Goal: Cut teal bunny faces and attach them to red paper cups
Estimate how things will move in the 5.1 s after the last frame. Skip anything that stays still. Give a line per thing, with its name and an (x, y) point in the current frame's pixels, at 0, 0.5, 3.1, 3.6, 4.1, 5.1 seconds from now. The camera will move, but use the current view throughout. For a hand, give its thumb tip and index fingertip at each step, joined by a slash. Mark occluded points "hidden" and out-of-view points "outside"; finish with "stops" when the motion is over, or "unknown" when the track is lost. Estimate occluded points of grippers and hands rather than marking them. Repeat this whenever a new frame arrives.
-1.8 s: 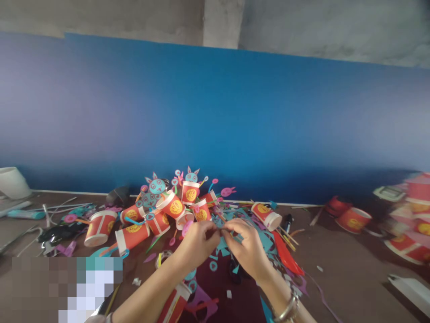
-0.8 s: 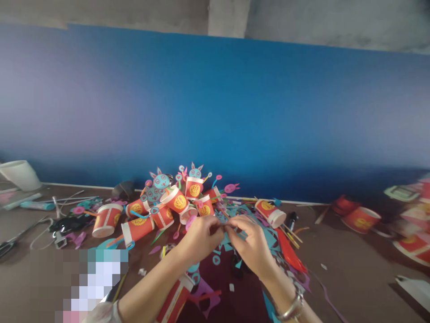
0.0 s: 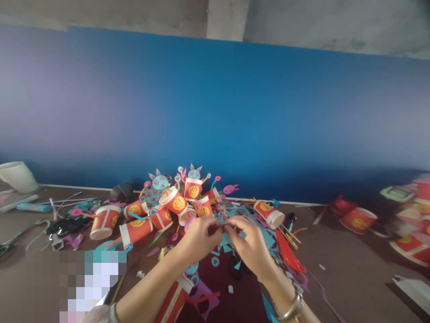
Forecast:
red paper cup with teal bunny face and straw arms: (175, 300) (175, 300) hidden (217, 263) (205, 268) (183, 278)
small teal bunny ear cutout: (223, 225) (222, 226) (244, 221) (245, 228) (244, 234) hidden
right hand: (227, 226)/(222, 228) (225, 227)/(221, 229) (247, 221)/(246, 229) (243, 231)/(245, 232) (243, 236)/(246, 241) (231, 230)/(225, 234)

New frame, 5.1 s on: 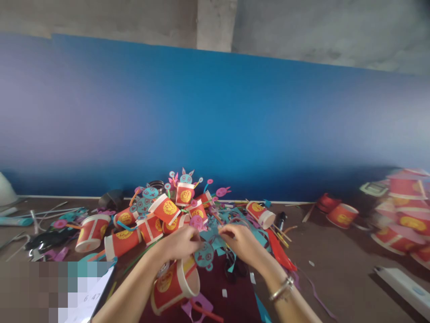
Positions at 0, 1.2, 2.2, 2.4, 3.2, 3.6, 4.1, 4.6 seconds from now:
red paper cup with teal bunny face and straw arms: (175, 285) (195, 299) stops
white tape roll: hidden (240, 231) (240, 231) (240, 231) (240, 231) (233, 224) (226, 216) (222, 217)
left hand: (201, 247)/(197, 250) (201, 254)/(211, 256) (201, 250)/(207, 252) (202, 248)/(211, 250) (211, 241)/(209, 246) (211, 227)/(211, 239) (211, 225)/(217, 224) (216, 231)/(225, 226)
right hand: (223, 232)/(218, 237) (224, 260)/(216, 262) (218, 256)/(213, 252) (217, 258)/(212, 257) (216, 238)/(215, 240) (237, 235)/(235, 234) (224, 225)/(227, 229) (220, 227)/(222, 231)

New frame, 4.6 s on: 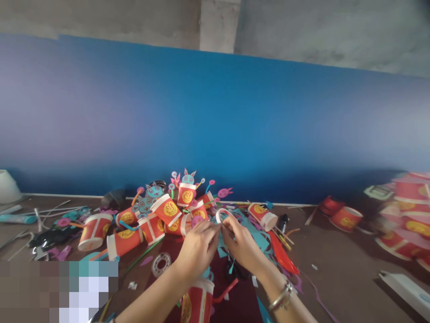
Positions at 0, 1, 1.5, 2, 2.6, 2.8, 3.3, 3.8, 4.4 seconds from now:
white tape roll: (224, 218) (225, 220) (224, 223) (244, 230) hidden hidden hidden hidden hidden
left hand: (218, 232)/(227, 228) (215, 230)/(220, 229) (215, 231)/(218, 235) (213, 230)/(216, 234) (218, 222)/(217, 231) (218, 222)/(217, 231) (213, 222)/(215, 228) (216, 227)/(221, 233) (218, 228)/(223, 234)

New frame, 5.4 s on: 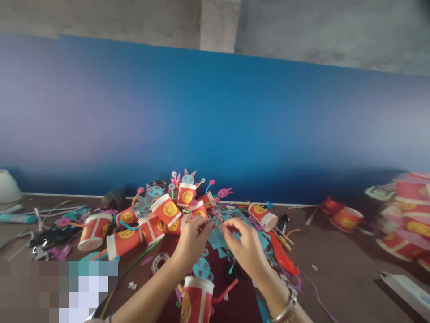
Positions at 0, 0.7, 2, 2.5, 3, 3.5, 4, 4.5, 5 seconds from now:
red paper cup with teal bunny face and straw arms: (197, 301) (197, 301) (197, 301) (197, 301) (199, 301) (207, 298) stops
small teal bunny ear cutout: (219, 225) (219, 230) (219, 229) (217, 228) (218, 239) (222, 235) (220, 234) stops
left hand: (212, 222)/(212, 233) (216, 229)/(213, 243) (216, 228)/(210, 241) (214, 231)/(209, 242) (204, 306)/(207, 286) (201, 298)/(199, 292) (202, 294)/(201, 289) stops
right hand: (222, 228)/(220, 228) (221, 232)/(219, 241) (223, 235)/(222, 244) (223, 240)/(216, 232) (223, 244)/(220, 244) (225, 238)/(224, 238) (221, 237)/(222, 235) (220, 235)/(221, 234) (218, 239)/(220, 233)

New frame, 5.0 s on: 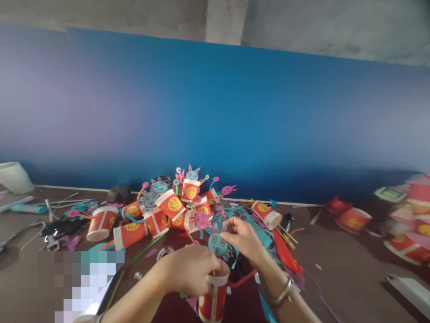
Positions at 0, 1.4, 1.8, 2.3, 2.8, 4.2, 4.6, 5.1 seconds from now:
red paper cup with teal bunny face and straw arms: (214, 293) (219, 289) (212, 287) (210, 294) (207, 300) stops
white tape roll: hidden hidden hidden (243, 226) (243, 229) (232, 237) (234, 240) (247, 234)
left hand: (207, 288)/(206, 280) (217, 240)/(219, 220) (213, 235)/(211, 232) (204, 246)/(213, 231) (205, 240)/(213, 232) (217, 252)/(220, 256) (207, 251)/(212, 244) (191, 247)/(197, 245)
right hand: (222, 235)/(224, 229) (221, 237)/(223, 225) (227, 226)/(226, 219) (236, 235)/(233, 233) (243, 242)/(236, 235) (227, 255)/(222, 252) (231, 257)/(224, 254) (242, 244)/(238, 240)

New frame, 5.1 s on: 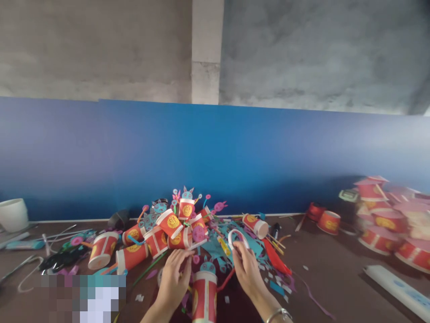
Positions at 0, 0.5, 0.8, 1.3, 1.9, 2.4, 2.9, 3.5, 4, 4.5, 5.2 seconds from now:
white tape roll: (238, 240) (232, 242) (229, 243) (228, 244) (240, 239) (244, 246) stops
left hand: (190, 258)/(195, 256) (219, 264)/(227, 249) (217, 261)/(222, 261) (218, 257)/(221, 263) (211, 247)/(214, 247) (211, 250)/(214, 250) (212, 252)/(212, 242) (214, 253)/(213, 246) (217, 251)/(213, 243) (215, 254)/(213, 245) (218, 251)/(215, 262)
right hand: (235, 250)/(231, 248) (228, 257)/(223, 257) (226, 260)/(220, 260) (225, 260)/(223, 265) (237, 248)/(233, 250) (228, 266)/(225, 265) (227, 255)/(227, 258) (227, 251)/(227, 253) (224, 259)/(220, 262) (222, 260)/(219, 262) (222, 257)/(223, 258)

